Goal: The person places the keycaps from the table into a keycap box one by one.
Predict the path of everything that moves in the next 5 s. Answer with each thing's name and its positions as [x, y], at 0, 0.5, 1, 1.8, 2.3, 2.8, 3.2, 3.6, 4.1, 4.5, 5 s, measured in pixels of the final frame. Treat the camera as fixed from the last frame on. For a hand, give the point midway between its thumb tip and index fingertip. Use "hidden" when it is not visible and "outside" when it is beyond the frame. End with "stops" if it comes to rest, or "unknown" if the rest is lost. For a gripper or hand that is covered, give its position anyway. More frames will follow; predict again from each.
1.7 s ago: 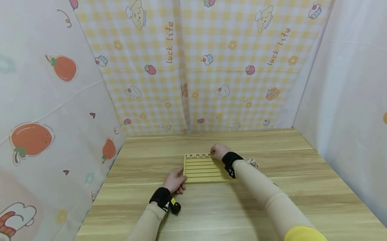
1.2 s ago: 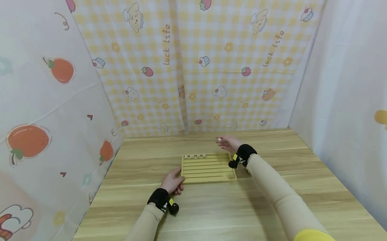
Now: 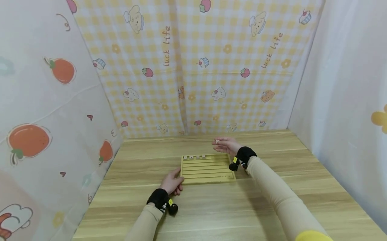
small cream keycap: [218, 141] [214, 145] [210, 155] [209, 157] [210, 156] [210, 156] [210, 156] [210, 156] hidden hidden hidden
right hand: [215, 142] [212, 147] [208, 156] [207, 158] [207, 158] [208, 158] [208, 157] [208, 157] [199, 159] [194, 160] [197, 158]

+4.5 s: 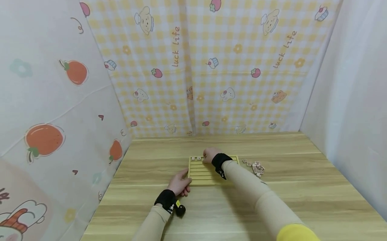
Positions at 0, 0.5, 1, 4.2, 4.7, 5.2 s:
right hand: [202, 161] [205, 159] [248, 154] [227, 146] [230, 150] [227, 151]

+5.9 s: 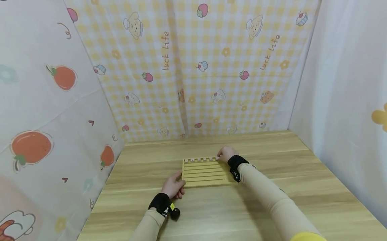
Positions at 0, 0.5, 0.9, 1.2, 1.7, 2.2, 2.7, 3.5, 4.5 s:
small cream keycap: hidden hidden hidden hidden hidden [236, 157] [234, 144] [233, 140] [225, 157]
right hand: [215, 159] [215, 159] [218, 159] [218, 159] [230, 152] [234, 161] [233, 145] [229, 141] [224, 158]

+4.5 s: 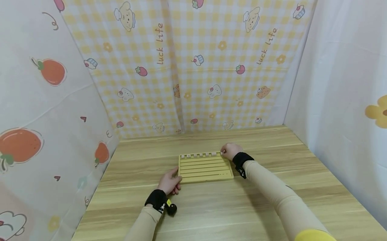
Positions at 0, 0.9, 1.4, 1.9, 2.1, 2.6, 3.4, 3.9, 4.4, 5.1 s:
small cream keycap: [237, 158] [237, 158] [237, 158] [233, 147] [230, 141] [214, 143] [185, 160] stops
right hand: [220, 154] [219, 154] [231, 153] [231, 149] [227, 141] [210, 146] [182, 161] stops

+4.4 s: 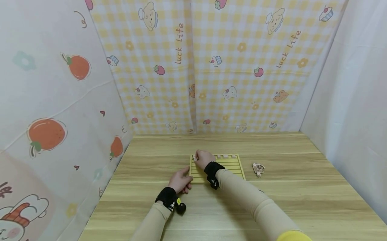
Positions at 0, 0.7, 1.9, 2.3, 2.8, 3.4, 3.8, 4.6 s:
wide cream keycap: hidden hidden hidden hidden [254, 167] [246, 145] [240, 145] [231, 149]
right hand: [194, 161] [194, 161] [249, 161] [256, 170] [254, 170] [245, 146] [239, 145] [224, 149]

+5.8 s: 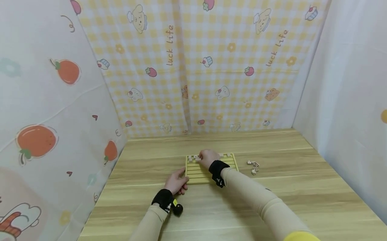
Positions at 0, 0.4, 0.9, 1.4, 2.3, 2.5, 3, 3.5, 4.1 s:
small cream keycap: [249, 162] [249, 162] [249, 162] [249, 162] hidden hidden [250, 162] [238, 145] [227, 146]
right hand: [196, 161] [196, 160] [196, 161] [197, 162] [225, 156] [241, 155] [247, 162] [236, 147] [227, 145]

